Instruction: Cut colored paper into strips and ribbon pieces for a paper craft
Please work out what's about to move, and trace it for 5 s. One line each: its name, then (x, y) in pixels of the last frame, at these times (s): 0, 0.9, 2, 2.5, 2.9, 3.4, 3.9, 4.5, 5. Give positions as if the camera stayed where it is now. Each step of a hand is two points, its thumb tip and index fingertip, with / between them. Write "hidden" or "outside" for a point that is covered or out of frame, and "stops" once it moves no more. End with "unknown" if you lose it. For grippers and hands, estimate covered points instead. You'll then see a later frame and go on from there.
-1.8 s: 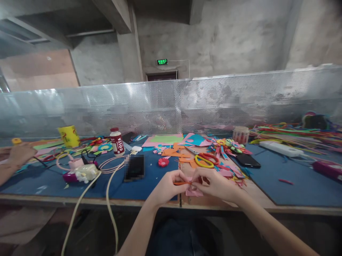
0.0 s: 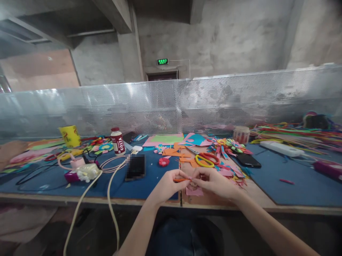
orange paper strip: (180, 180) (180, 181) (180, 185) (180, 186) (192, 186) (188, 187) (188, 171) (187, 173) (180, 173)
left hand: (190, 182)/(190, 181) (191, 181)/(190, 185) (191, 187)/(189, 191) (190, 190)/(190, 193) (190, 190)/(190, 192) (192, 190)/(191, 191) (186, 174)/(186, 178) (183, 167)/(190, 177) (182, 168)/(187, 169)
right hand: (192, 181)/(193, 185) (191, 181)/(192, 186) (192, 187)/(194, 192) (192, 187)/(195, 195) (192, 182)/(196, 193) (193, 189)/(199, 194) (192, 174)/(191, 173) (194, 179)/(188, 176) (192, 176)/(188, 173)

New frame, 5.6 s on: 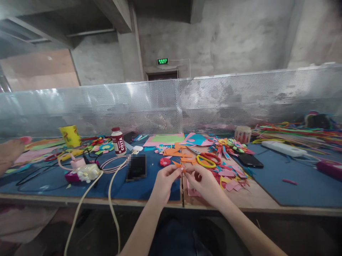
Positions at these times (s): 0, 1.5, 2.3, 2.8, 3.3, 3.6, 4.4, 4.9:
left hand: (182, 169)/(184, 170) (180, 169)/(180, 166) (181, 169)/(182, 168) (182, 171)/(181, 176) (182, 171)/(179, 177) (182, 170)/(180, 176) (183, 171)/(180, 176) (182, 171)/(182, 174)
right hand: (187, 174)/(184, 174) (185, 173)/(184, 173) (186, 166)/(187, 173) (186, 170)/(188, 177) (183, 171)/(184, 177) (186, 167)/(189, 177) (184, 172)/(183, 176) (183, 175)/(185, 182)

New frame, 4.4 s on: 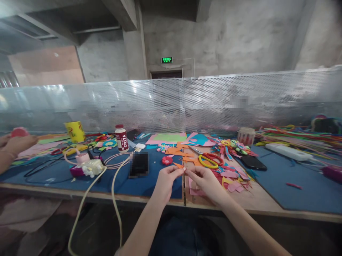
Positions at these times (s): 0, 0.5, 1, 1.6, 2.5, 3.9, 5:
orange paper strip: (179, 166) (179, 165) (178, 165) (180, 166) (184, 169) (187, 170) (193, 167)
small pink paper piece: (184, 169) (184, 169) (185, 169) (187, 172) (180, 165) (181, 168) (175, 162)
left hand: (185, 170)/(182, 175) (185, 170)/(184, 173) (185, 170)/(182, 177) (187, 172)/(186, 176) (182, 165)/(185, 165) (183, 167)/(183, 169) (177, 161)/(179, 162)
right hand: (187, 171)/(185, 175) (186, 174)/(187, 181) (185, 175)/(189, 182) (186, 176)/(190, 183) (189, 175)/(187, 177) (189, 170)/(192, 175) (196, 166)/(198, 169)

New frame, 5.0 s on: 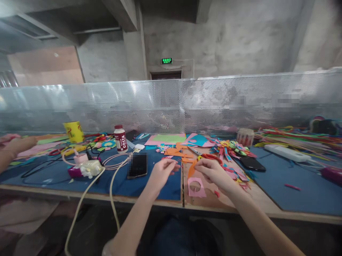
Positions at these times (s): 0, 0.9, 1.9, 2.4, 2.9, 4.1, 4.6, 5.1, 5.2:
orange paper strip: (192, 168) (179, 152) (182, 152) hidden hidden hidden hidden hidden hidden
small pink paper piece: (174, 163) (165, 152) (172, 151) (177, 151) (178, 151) (175, 150) stops
left hand: (176, 162)/(178, 163) (170, 163)/(171, 156) (175, 155)/(173, 151) (177, 159)/(179, 151) (176, 152)/(178, 152) stops
right hand: (196, 167)/(198, 170) (183, 153)/(183, 156) (186, 150)/(184, 152) (180, 149)/(180, 152) (180, 147)/(181, 151) (178, 150)/(177, 153) (179, 150)/(177, 150) stops

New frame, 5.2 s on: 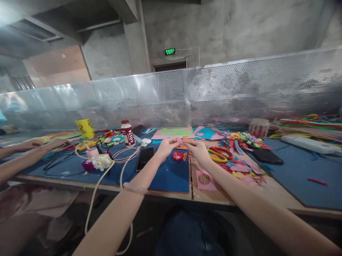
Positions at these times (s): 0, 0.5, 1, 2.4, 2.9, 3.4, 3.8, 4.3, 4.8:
right hand: (184, 143)/(182, 143) (184, 144)/(182, 144) (183, 144)/(182, 144) (182, 145)/(183, 148) (182, 145)/(185, 149) (186, 145)/(190, 148) stops

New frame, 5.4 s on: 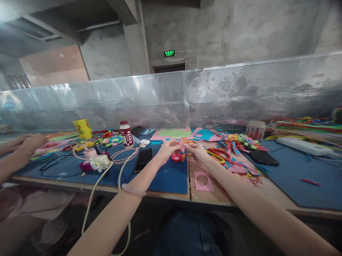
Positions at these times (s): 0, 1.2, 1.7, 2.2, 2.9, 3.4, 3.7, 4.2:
right hand: (185, 146)/(184, 148) (184, 146)/(184, 149) (182, 146)/(183, 149) (181, 149)/(182, 152) (181, 150)/(183, 155) (183, 149)/(186, 153) (182, 149)/(185, 155) (182, 148)/(182, 150)

